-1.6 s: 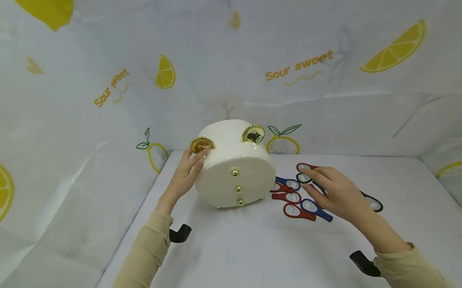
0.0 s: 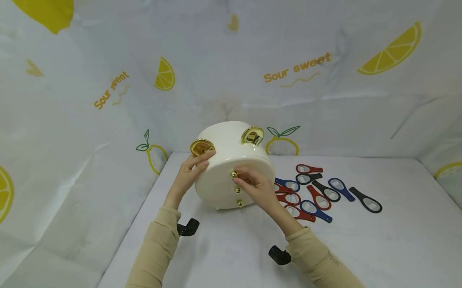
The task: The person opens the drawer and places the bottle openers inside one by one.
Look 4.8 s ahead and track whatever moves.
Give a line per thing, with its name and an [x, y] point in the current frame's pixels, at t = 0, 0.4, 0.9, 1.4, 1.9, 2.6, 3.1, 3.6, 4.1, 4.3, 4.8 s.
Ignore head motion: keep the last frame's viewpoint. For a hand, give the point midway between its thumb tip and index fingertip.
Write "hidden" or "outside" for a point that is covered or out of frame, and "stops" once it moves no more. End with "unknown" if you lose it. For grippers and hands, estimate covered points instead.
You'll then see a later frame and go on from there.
cream drawer with gold knob: [234, 170] [234, 169] [235, 173] [237, 179] [238, 185] [239, 193] stops
right hand: [239, 177] [239, 177] [240, 182] [243, 193] [248, 202] [251, 216] [255, 218] [285, 222] [325, 210] [329, 205] [330, 212]

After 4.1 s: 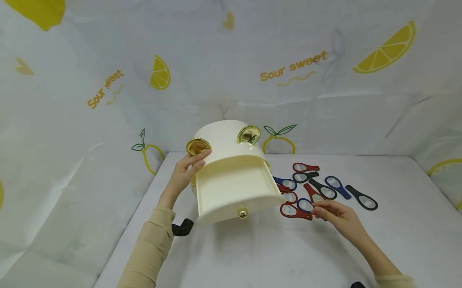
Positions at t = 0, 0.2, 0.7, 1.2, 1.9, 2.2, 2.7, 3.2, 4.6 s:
blue bottle opener: [310, 208] [310, 208] [310, 208] [313, 208] [318, 209] [317, 200] [311, 184] [303, 171] [244, 168]
right hand: [322, 209] [326, 203] [326, 210] [328, 218] [336, 218] [335, 209] [331, 194] [324, 182] [264, 173]

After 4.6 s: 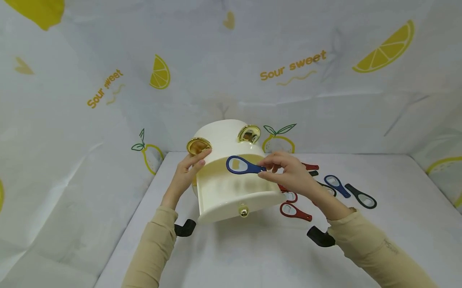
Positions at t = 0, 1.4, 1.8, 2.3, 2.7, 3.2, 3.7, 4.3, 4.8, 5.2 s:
blue bottle opener: [245, 166] [231, 181] stops
right hand: [265, 172] [246, 181] [245, 181] [245, 177] [252, 173] [283, 164] [299, 182] [303, 200] [304, 216] [305, 215]

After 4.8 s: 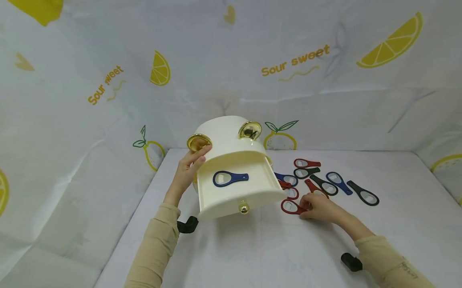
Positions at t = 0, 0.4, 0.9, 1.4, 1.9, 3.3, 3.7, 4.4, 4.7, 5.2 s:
red bottle opener: [297, 209] [297, 208] [300, 207] [307, 192] [303, 171] [237, 174] [235, 176] stops
right hand: [306, 214] [306, 213] [309, 211] [319, 196] [315, 177] [248, 177] [245, 179] [243, 178] [245, 177] [269, 167]

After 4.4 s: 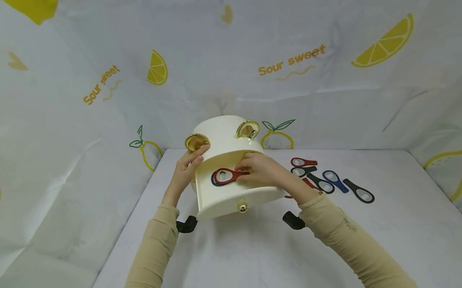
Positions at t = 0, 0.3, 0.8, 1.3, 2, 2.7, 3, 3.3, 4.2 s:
red bottle opener: [312, 189] [312, 189] [312, 189] [312, 189] [312, 189] [312, 189] [313, 189] [313, 191] [315, 179]
right hand: [241, 177] [243, 176] [267, 166] [299, 172] [319, 186] [321, 195] [321, 196] [322, 198] [325, 186]

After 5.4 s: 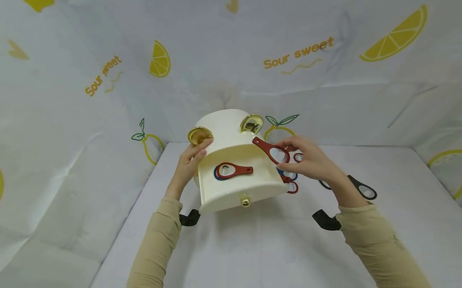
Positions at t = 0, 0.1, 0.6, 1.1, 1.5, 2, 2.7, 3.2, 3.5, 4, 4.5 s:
red bottle opener: [272, 151] [265, 151] [244, 158] [239, 169] stops
right hand: [282, 158] [277, 158] [256, 164] [249, 172] [247, 174] [247, 174] [247, 169] [261, 162] [278, 156] [314, 154] [330, 160]

